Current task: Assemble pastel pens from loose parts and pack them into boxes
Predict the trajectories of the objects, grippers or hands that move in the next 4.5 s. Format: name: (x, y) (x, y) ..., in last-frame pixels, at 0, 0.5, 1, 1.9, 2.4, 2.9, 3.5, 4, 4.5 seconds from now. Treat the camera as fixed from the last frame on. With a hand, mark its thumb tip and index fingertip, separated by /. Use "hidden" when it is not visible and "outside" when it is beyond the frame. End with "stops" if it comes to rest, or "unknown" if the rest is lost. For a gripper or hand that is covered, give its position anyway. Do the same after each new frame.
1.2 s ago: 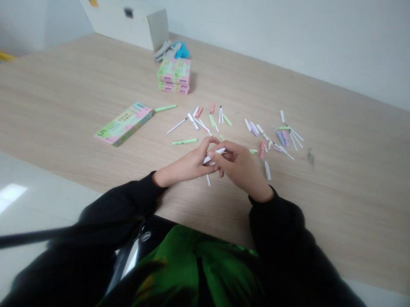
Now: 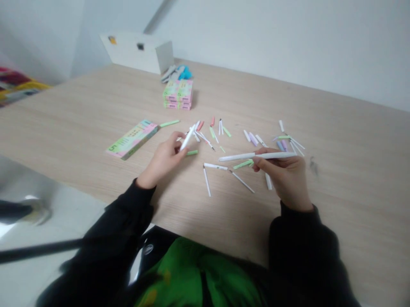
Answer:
white pen: (258, 156) (256, 162) (249, 163) (243, 167) (242, 168) (239, 166) (231, 170) (233, 168) (227, 171)
white pen: (187, 139) (182, 147) (182, 150) stops
left hand: (190, 150)/(188, 144) (179, 149)/(179, 151) (233, 171)/(233, 174) (231, 177)/(233, 181) (228, 174)/(228, 184) (228, 170)/(226, 174) (227, 167)/(229, 181) (229, 169)/(224, 178) (226, 165)/(223, 175)
right hand: (252, 158)/(253, 157) (249, 164)/(251, 166) (241, 166)/(243, 168) (252, 158)/(245, 165) (244, 166)/(238, 169) (239, 165)/(232, 167) (239, 164)/(229, 169) (234, 165)/(226, 167) (231, 168)/(226, 171)

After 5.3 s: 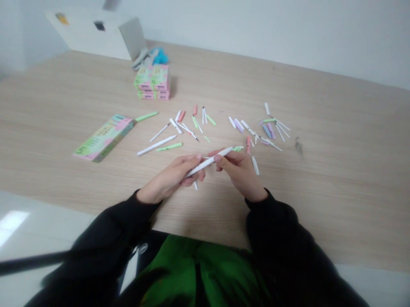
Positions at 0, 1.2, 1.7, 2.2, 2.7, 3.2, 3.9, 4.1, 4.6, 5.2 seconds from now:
white pen: (209, 162) (214, 159) (212, 162) (215, 158) (230, 162) (231, 162) (249, 174) (260, 175) hidden hidden
white pen: (157, 145) (157, 145) (157, 145) (157, 145) (162, 142) (173, 135) (248, 169) (265, 165) hidden hidden
green and pink pen box: (104, 137) (104, 137) (104, 137) (104, 137) (104, 137) (104, 137) (113, 133) (118, 136) (143, 182) (159, 209)
left hand: (208, 156)/(207, 169) (211, 162)/(213, 172) (210, 163)/(215, 173) (210, 166)/(214, 167) (151, 145)/(149, 141) (166, 148)/(162, 151) (134, 138)/(110, 131) (133, 140)/(117, 138) (134, 191)/(165, 167) (142, 215)/(187, 187)
right hand: (212, 155)/(208, 160) (216, 153)/(211, 159) (216, 151)/(212, 157) (217, 149)/(214, 157) (235, 139)/(228, 154) (216, 151)/(223, 148) (236, 165)/(234, 171) (258, 140)/(254, 148) unknown

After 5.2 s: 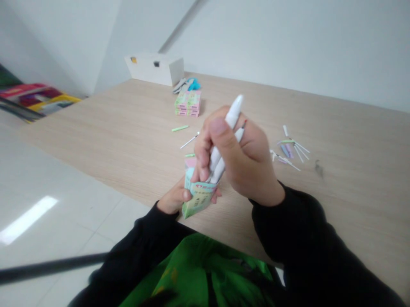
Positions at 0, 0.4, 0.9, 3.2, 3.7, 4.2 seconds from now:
white pen: (227, 155) (211, 163) (207, 167) (192, 192) (190, 192) (258, 182)
white pen: (226, 130) (204, 173) hidden hidden hidden hidden
green and pink pen box: (199, 191) (196, 186) (192, 186) (184, 191) (185, 192) (182, 179)
left hand: (186, 195)/(215, 184) (173, 192)/(212, 184) (180, 197)/(212, 174) (173, 226)/(197, 193) (166, 214)/(196, 197) (177, 213)/(193, 176)
right hand: (206, 111)/(216, 140) (206, 145)/(200, 147) (215, 161)/(211, 150) (207, 186)/(201, 197) (214, 182)/(207, 193) (275, 167)/(273, 170)

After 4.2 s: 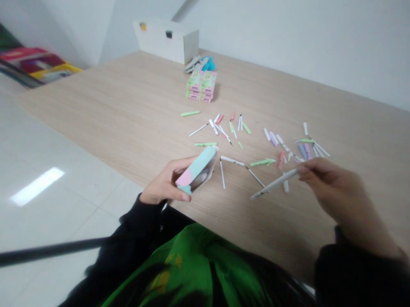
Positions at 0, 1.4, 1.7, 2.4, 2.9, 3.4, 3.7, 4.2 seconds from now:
white pen: (276, 183) (259, 219) (228, 199) (224, 192) (221, 187) (248, 185) (247, 184) (240, 189)
green and pink pen box: (197, 173) (212, 210) (212, 204) (212, 203) (216, 190) (241, 190) (241, 191) (235, 193)
left hand: (187, 209)/(206, 170) (217, 237)/(230, 196) (214, 235)/(224, 198) (205, 238)/(212, 208) (210, 222)/(229, 195) (228, 191)/(238, 180) (231, 189)/(235, 171) (233, 196)/(230, 177)
right hand: (301, 169)/(297, 172) (257, 236)/(238, 231) (237, 199)/(230, 207) (238, 196)/(234, 212) (229, 194)/(231, 189) (246, 196)/(265, 177) (245, 197)/(262, 187) (248, 197)/(245, 194)

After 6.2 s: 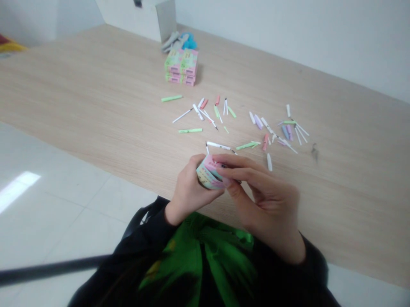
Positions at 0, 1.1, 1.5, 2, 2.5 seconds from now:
left hand: (224, 182)/(209, 159) (228, 183)/(220, 164) (226, 184)/(216, 167) stops

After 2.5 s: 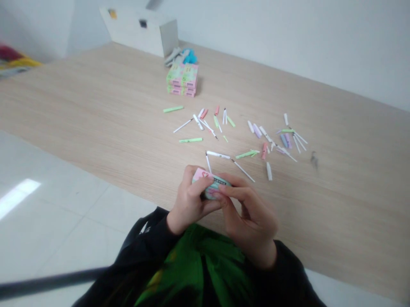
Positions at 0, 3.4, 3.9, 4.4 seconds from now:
green and pink pen box: (211, 184) (146, 86) stops
green and pink pen box: (176, 73) (140, 37) (107, 78) (117, 92)
left hand: (226, 196)/(216, 179) (137, 58)/(135, 59) (102, 90)/(106, 93) unknown

